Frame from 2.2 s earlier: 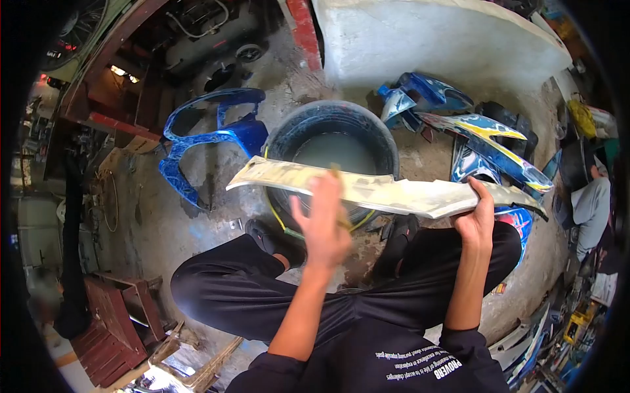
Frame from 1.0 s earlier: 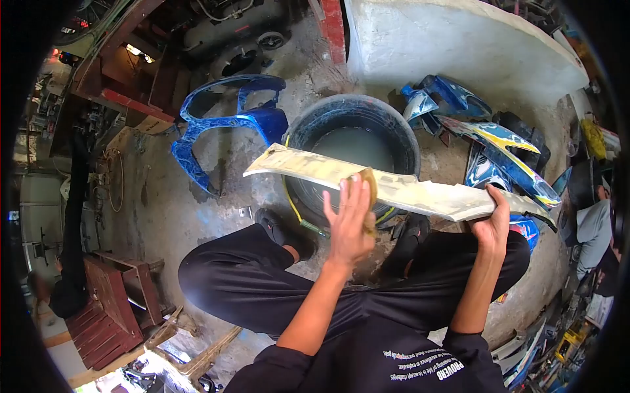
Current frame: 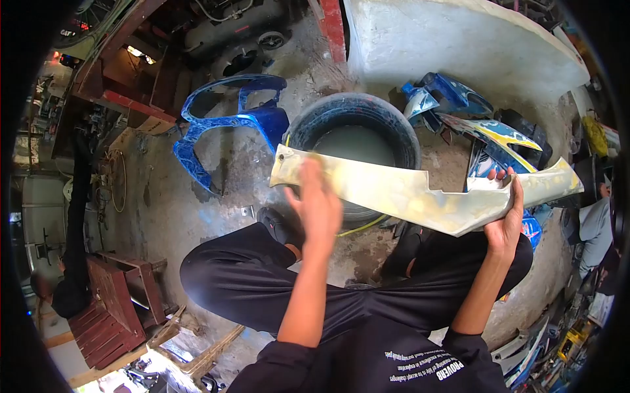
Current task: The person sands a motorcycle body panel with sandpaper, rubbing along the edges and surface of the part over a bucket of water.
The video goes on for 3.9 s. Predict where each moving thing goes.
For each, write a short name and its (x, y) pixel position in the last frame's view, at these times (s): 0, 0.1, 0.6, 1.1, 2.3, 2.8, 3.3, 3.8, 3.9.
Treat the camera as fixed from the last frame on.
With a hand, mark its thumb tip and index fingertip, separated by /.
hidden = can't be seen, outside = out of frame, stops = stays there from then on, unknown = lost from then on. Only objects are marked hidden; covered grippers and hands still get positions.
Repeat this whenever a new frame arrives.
brown-yellow sandpaper piece: (316, 171) (297, 169) (318, 166) (318, 169) (299, 169) (329, 172) (295, 176) (351, 184) (314, 181)
left hand: (327, 183)/(315, 161) (311, 174)/(296, 155) (324, 178)/(315, 156) (332, 178)/(326, 157) (314, 182)/(308, 160) (326, 192)/(321, 162) (310, 185)/(299, 165) (337, 201)/(337, 174) (323, 194)/(315, 168)

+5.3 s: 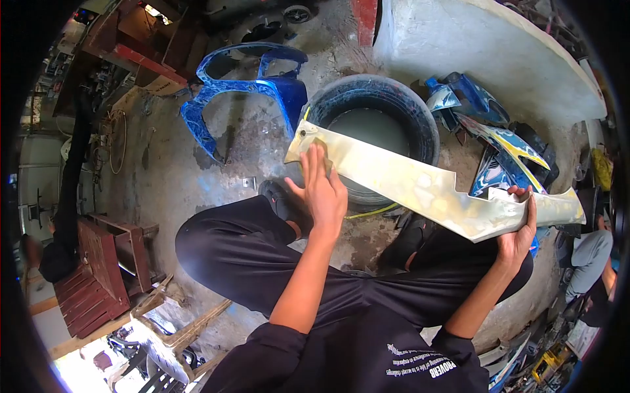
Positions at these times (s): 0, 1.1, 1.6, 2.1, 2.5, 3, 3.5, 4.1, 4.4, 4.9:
long cream motorcycle body panel: (460, 209) (447, 203) stops
brown-yellow sandpaper piece: (318, 158) (358, 162) (400, 191) (374, 178) (406, 191) (396, 188) (390, 184) (317, 171) (356, 173) (403, 203)
left hand: (341, 174)/(333, 148) (366, 195)/(364, 151) (390, 214)/(402, 177) (362, 204)/(376, 169) (387, 218)/(406, 178) (383, 212)/(393, 175) (376, 204)/(386, 173) (334, 180)/(324, 155) (359, 201)/(361, 172) (389, 231)/(409, 191)

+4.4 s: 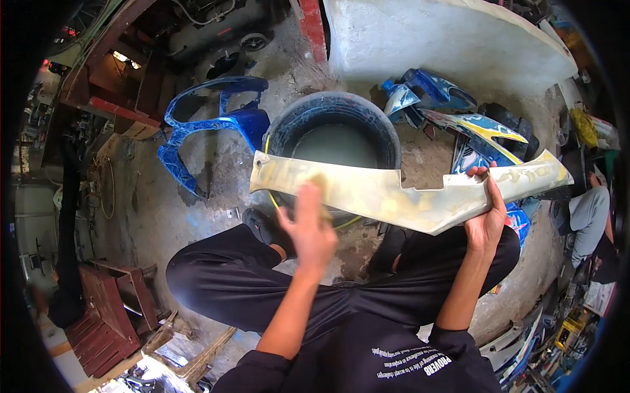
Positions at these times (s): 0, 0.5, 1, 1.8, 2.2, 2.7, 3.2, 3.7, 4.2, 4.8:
brown-yellow sandpaper piece: (316, 192) (364, 212) (335, 201) (403, 224) (329, 192) (326, 186) (336, 181) (372, 215) (464, 211) (457, 220)
left hand: (324, 217)/(320, 189) (356, 241)/(365, 200) (346, 227)/(347, 197) (387, 247)/(399, 206) (344, 220)/(338, 187) (349, 213)/(343, 181) (353, 208)/(348, 174) (361, 240)/(371, 204) (448, 248)/(470, 207) (439, 245)/(468, 211)
right hand: (491, 180)/(490, 162) (489, 181)/(489, 163) (488, 183)/(487, 165) (488, 178)/(486, 160) (483, 178)/(483, 161) (481, 179)/(482, 162) (491, 178)/(481, 165) (509, 185)/(484, 166) (515, 191)/(485, 167) (523, 200)/(489, 168)

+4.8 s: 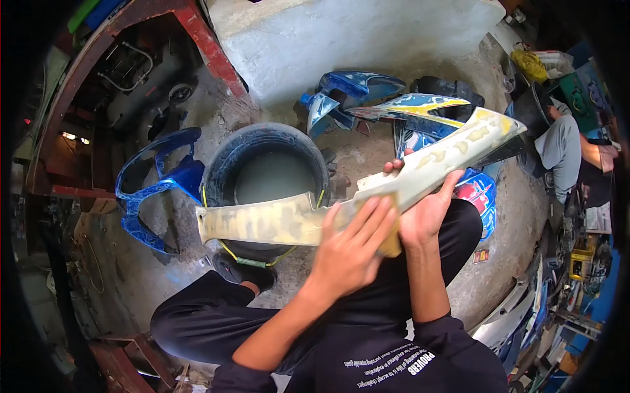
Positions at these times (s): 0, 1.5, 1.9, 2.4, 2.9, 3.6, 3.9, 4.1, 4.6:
brown-yellow sandpaper piece: (383, 221) (417, 178) (383, 218) (360, 220) (374, 228) (399, 213) (382, 236) (376, 242) (397, 224)
left hand: (373, 250)/(391, 208) (403, 218)/(422, 168) (374, 249)/(388, 207) (361, 247)/(368, 209) (373, 254)/(388, 219) (395, 247)/(408, 205) (376, 264)/(392, 222) (363, 269)/(381, 228) (380, 257)/(406, 210)

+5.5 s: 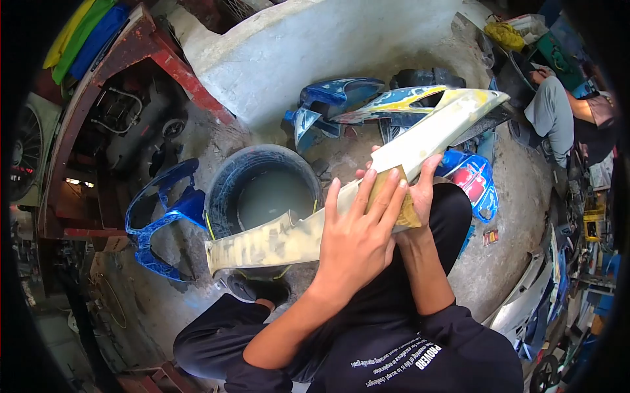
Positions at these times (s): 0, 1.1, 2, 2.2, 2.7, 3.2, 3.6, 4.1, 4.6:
long cream motorcycle body panel: (312, 232) (320, 223) (324, 207) (346, 210) (362, 205) (374, 219) (381, 204) (382, 206) (371, 201)
brown-yellow sandpaper piece: (393, 196) (253, 249) (293, 238) (322, 244) (322, 240) (327, 256) (260, 238) (302, 240) (282, 233)
left hand: (381, 238)/(401, 186) (265, 266)/(251, 241) (291, 248)/(292, 228) (316, 252)/(320, 230) (321, 247)/(324, 227) (323, 270)/(310, 242) (270, 258)/(249, 235) (308, 255)/(297, 236) (298, 243)/(290, 224)
right hand: (438, 160)/(377, 151) (393, 155)/(378, 146) (389, 195)/(353, 159) (343, 221)/(353, 160) (394, 185)/(378, 160) (412, 220)/(400, 174) (420, 205)/(405, 170) (420, 206)/(402, 171) (409, 198)/(389, 155)

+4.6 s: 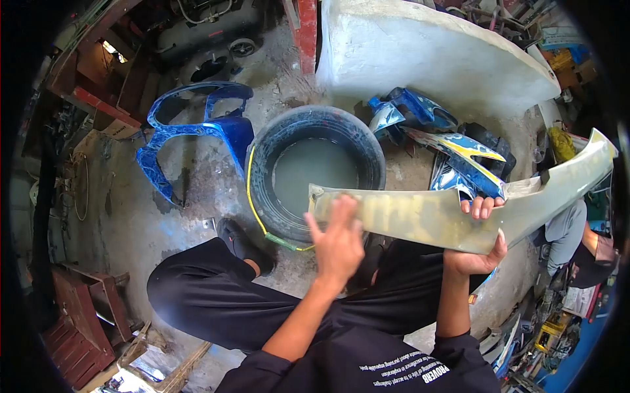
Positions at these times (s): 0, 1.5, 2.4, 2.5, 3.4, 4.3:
brown-yellow sandpaper piece: (348, 209) (368, 219) (385, 240) (344, 219) (365, 226) (375, 231)
left hand: (361, 227)/(361, 205) (362, 242)/(371, 212) (377, 251)/(387, 231) (359, 237)/(364, 217) (370, 243)/(373, 221) (370, 251)/(377, 222)
right hand: (503, 238)/(499, 200) (499, 246)/(496, 214) stops

